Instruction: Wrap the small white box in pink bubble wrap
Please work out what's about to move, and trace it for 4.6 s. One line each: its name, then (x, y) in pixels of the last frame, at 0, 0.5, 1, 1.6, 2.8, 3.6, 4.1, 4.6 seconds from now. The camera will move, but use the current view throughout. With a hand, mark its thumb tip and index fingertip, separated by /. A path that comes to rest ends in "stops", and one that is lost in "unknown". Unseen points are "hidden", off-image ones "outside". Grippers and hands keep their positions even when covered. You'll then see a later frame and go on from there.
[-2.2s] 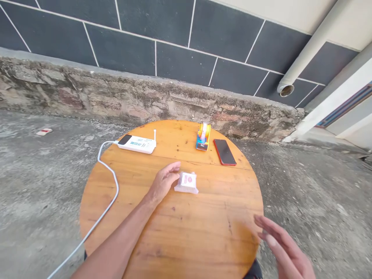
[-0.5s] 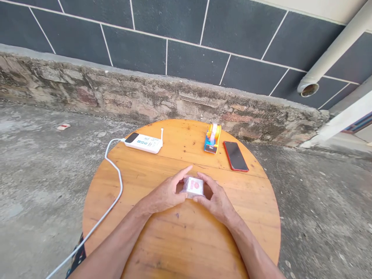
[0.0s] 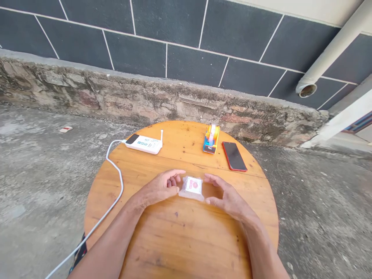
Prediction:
left hand: (177, 189)/(186, 174) (181, 189)/(191, 179) (181, 192)/(190, 181) (182, 191)/(190, 172) (184, 196)/(193, 172) (184, 198)/(195, 174) (183, 199)/(195, 175) (191, 197)/(195, 177)
right hand: (207, 199)/(205, 175) (200, 197)/(199, 178) (198, 197)/(199, 176) (205, 186)/(202, 182) (200, 191)/(200, 180) (200, 186)/(198, 187) (200, 188)/(198, 185) (203, 183)/(199, 187)

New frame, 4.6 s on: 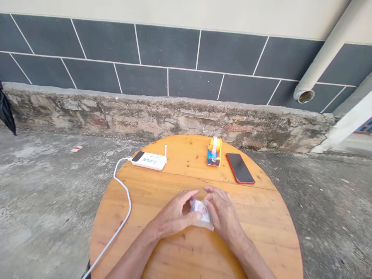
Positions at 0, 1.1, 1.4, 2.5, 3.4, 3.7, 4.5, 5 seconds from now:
small white box with red logo: (200, 210) (200, 240) (196, 243) (199, 230) (197, 226) stops
pink bubble wrap sheet: (201, 215) (203, 222) (198, 223) (198, 217) (204, 212) (206, 212) (198, 212) (196, 223)
left hand: (198, 216)/(201, 194) (203, 224)/(201, 188) (197, 203)/(203, 213) (188, 193)/(184, 207) (184, 192)/(181, 200) (187, 211)/(183, 213) (174, 190)/(177, 187) (185, 218)/(188, 234)
right hand: (209, 200)/(206, 204) (217, 175)/(218, 181) (212, 165)/(213, 171) (203, 185)/(204, 192) (222, 187)/(226, 196) (227, 189)/(229, 198) (232, 194)/(230, 190) (225, 223)/(214, 231)

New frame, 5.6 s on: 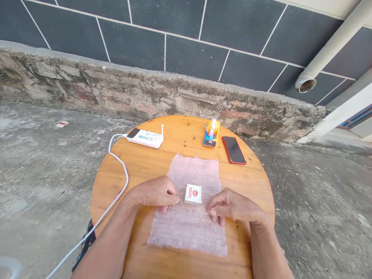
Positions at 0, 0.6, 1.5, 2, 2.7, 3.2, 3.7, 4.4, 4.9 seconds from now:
small white box with red logo: (193, 195) (193, 195) (209, 180) (239, 174) (243, 176) stops
pink bubble wrap sheet: (191, 205) (189, 206) (188, 195) stops
left hand: (174, 200)/(165, 212) (179, 183)/(181, 188) (177, 180)/(180, 184) (175, 177)/(177, 182) (175, 177)/(176, 182) (175, 179)/(178, 181) (176, 178)/(178, 179) (183, 185)/(182, 181) (182, 194)/(183, 181)
right hand: (211, 213)/(211, 221) (196, 209)/(193, 180) (214, 187)/(210, 170) (241, 179)/(240, 165) (250, 180)/(244, 165) (192, 199)/(187, 193) (187, 210)/(181, 202) (196, 197)/(194, 178) (197, 209)/(196, 177)

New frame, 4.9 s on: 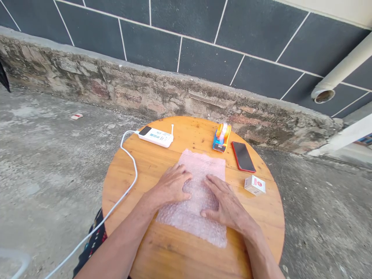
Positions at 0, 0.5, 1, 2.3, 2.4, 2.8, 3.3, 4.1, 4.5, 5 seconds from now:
left hand: (189, 197)/(191, 183) (187, 205)/(193, 182) (187, 203)/(192, 184) (187, 196)/(194, 182) (187, 196)/(194, 183) (189, 192)/(193, 182) (182, 195)/(193, 182) (183, 195)/(193, 182) (182, 186)/(192, 180) (185, 182)/(192, 179)
right hand: (203, 213)/(204, 180) (205, 224)/(205, 181) (206, 194)/(206, 177) (199, 206)/(201, 180) (202, 203)/(203, 180) (208, 197)/(209, 179) (216, 200)/(215, 181) (229, 269)/(219, 251) (173, 253)/(174, 231) (267, 204)/(277, 189)

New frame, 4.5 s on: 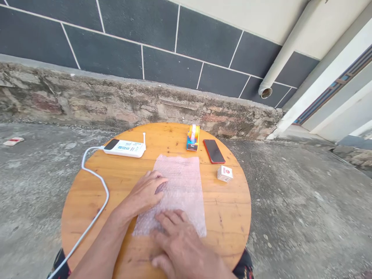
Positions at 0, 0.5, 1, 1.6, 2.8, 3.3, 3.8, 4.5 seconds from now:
small white box with red logo: (225, 174) (225, 174) (224, 176) (182, 184) (177, 189) stops
pink bubble wrap sheet: (174, 195) (174, 195) (174, 195) (174, 195) (174, 195) (174, 195) (173, 194) (180, 179)
left hand: (159, 192)/(169, 183) (161, 186)/(169, 182) (160, 184)/(165, 184) (160, 186)/(167, 181) (160, 187)/(168, 183) (161, 186)/(168, 182) (163, 184)/(169, 181) (167, 194)/(167, 199)
right hand: (154, 260)/(154, 238) (233, 187)/(239, 172) (223, 180)/(228, 168) (185, 194)/(184, 177) (180, 198)/(180, 181) (169, 250)/(170, 232) (187, 226)/(181, 230) (192, 187)/(189, 178)

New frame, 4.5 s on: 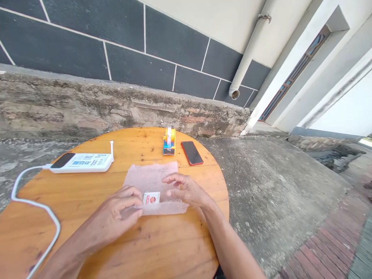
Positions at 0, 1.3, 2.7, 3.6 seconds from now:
left hand: (139, 209)/(140, 214) (145, 196)/(149, 200) (149, 198)/(148, 201) (146, 198)/(146, 200)
right hand: (167, 195)/(164, 186) (177, 199)/(170, 183) (171, 194)/(173, 193) (159, 212)/(158, 186)

